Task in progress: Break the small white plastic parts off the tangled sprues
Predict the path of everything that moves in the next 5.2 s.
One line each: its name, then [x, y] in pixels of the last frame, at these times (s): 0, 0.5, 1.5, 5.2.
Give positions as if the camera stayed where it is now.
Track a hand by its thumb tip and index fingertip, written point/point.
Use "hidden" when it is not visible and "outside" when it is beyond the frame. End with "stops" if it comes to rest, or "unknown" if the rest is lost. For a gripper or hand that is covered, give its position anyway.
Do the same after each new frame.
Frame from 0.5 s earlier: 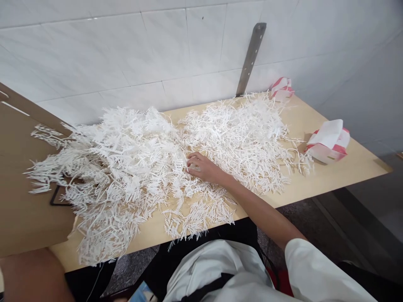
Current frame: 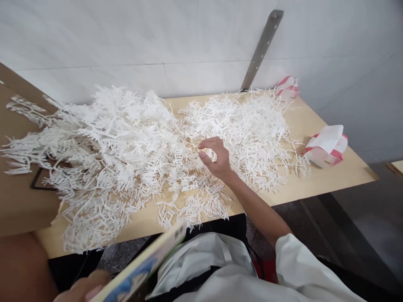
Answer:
right hand: [200, 151]/[199, 150] [223, 187]/[187, 204] [219, 189]/[197, 191] [177, 295]/[172, 288]

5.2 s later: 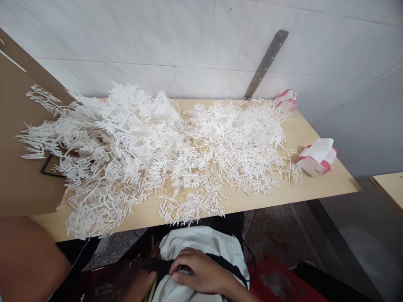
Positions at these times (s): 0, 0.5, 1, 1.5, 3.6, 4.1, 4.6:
right hand: [174, 281]/[169, 275] [175, 279]/[170, 275] [178, 275]/[173, 271] [179, 271]/[174, 272] [181, 280]/[176, 277] [182, 272]/[176, 268] [180, 271]/[176, 270]

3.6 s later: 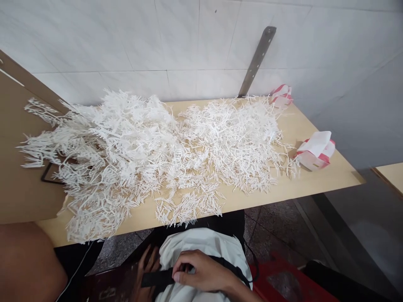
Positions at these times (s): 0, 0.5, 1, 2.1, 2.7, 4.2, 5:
right hand: [177, 280]/[172, 277] [178, 272]/[173, 269] [176, 271]/[173, 270] [190, 239]/[185, 242] [202, 225]/[198, 229] [198, 151]/[196, 148] [196, 150]/[205, 154]

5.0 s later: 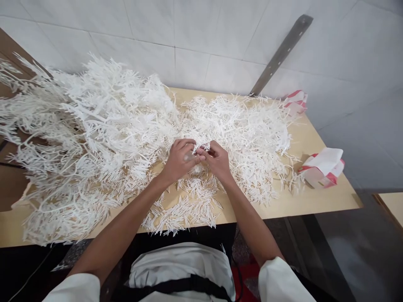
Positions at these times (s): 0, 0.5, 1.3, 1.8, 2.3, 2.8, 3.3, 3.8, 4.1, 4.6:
white plastic branched sprue: [198, 151] [198, 149] [197, 147] [189, 149] [193, 146] [187, 143] [192, 150] [186, 146] [190, 152] [185, 143]
left hand: [202, 156]/[196, 153] [195, 153]/[192, 156] [197, 156]/[196, 155] [186, 150]/[185, 155] [194, 153]/[190, 157] [188, 144]/[178, 152] [190, 152]/[183, 157] [192, 149]/[181, 155] [193, 153]/[187, 158] [184, 143]/[177, 151]
right hand: [199, 151]/[207, 156] [204, 147]/[203, 154] [203, 147]/[201, 149] [214, 146]/[213, 154] [198, 151]/[198, 155] [207, 147]/[205, 142] [200, 154]/[201, 161] [197, 154]/[195, 147] [197, 154]/[198, 158] [206, 156]/[203, 152]

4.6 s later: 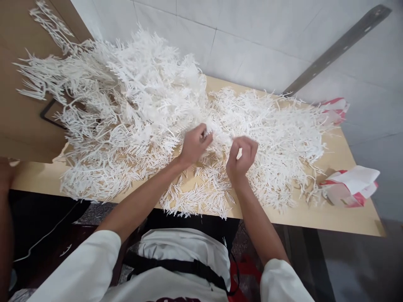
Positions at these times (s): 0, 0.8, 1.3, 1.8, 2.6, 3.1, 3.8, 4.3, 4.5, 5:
white plastic branched sprue: [213, 131] [219, 144] [220, 141] [223, 140] [223, 145] [220, 143] [218, 146] stops
left hand: [212, 131]/[204, 138] [223, 146]/[216, 148] [223, 143]/[221, 142] [227, 145]/[225, 145] [221, 145]/[217, 148] [221, 145]/[221, 143] [221, 145]/[217, 147] [219, 143]/[215, 145] [220, 145]/[216, 147] [219, 147]/[215, 149]
right hand: [235, 147]/[232, 143] [222, 149]/[225, 149] [229, 145]/[230, 141] [231, 143]/[229, 135] [228, 148]/[227, 146] [223, 143]/[221, 137] [220, 144]/[220, 144] [222, 145]/[218, 141] [222, 147]/[220, 145] [221, 150]/[223, 150]

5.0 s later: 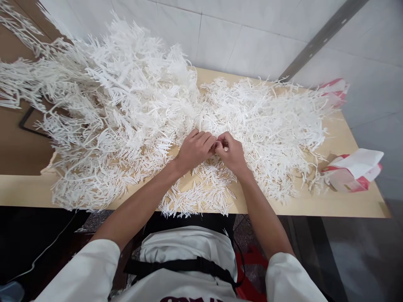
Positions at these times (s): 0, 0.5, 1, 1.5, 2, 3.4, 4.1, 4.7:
white plastic branched sprue: [215, 143] [203, 133] [211, 139] [210, 139] [212, 135] [214, 140] [209, 132] [213, 134]
left hand: [215, 143]/[210, 145] [203, 134]/[201, 137] [212, 138]/[212, 137] [207, 136]/[205, 140] [209, 133]/[213, 133] [214, 138]/[213, 139] [209, 128]/[207, 128] [216, 137]/[218, 129]
right hand: [217, 145]/[219, 146] [223, 142]/[221, 145] [214, 139]/[213, 136] [220, 141]/[220, 147] [217, 137]/[215, 130] [215, 140]/[217, 145] [219, 138]/[218, 132] [218, 140]/[216, 137]

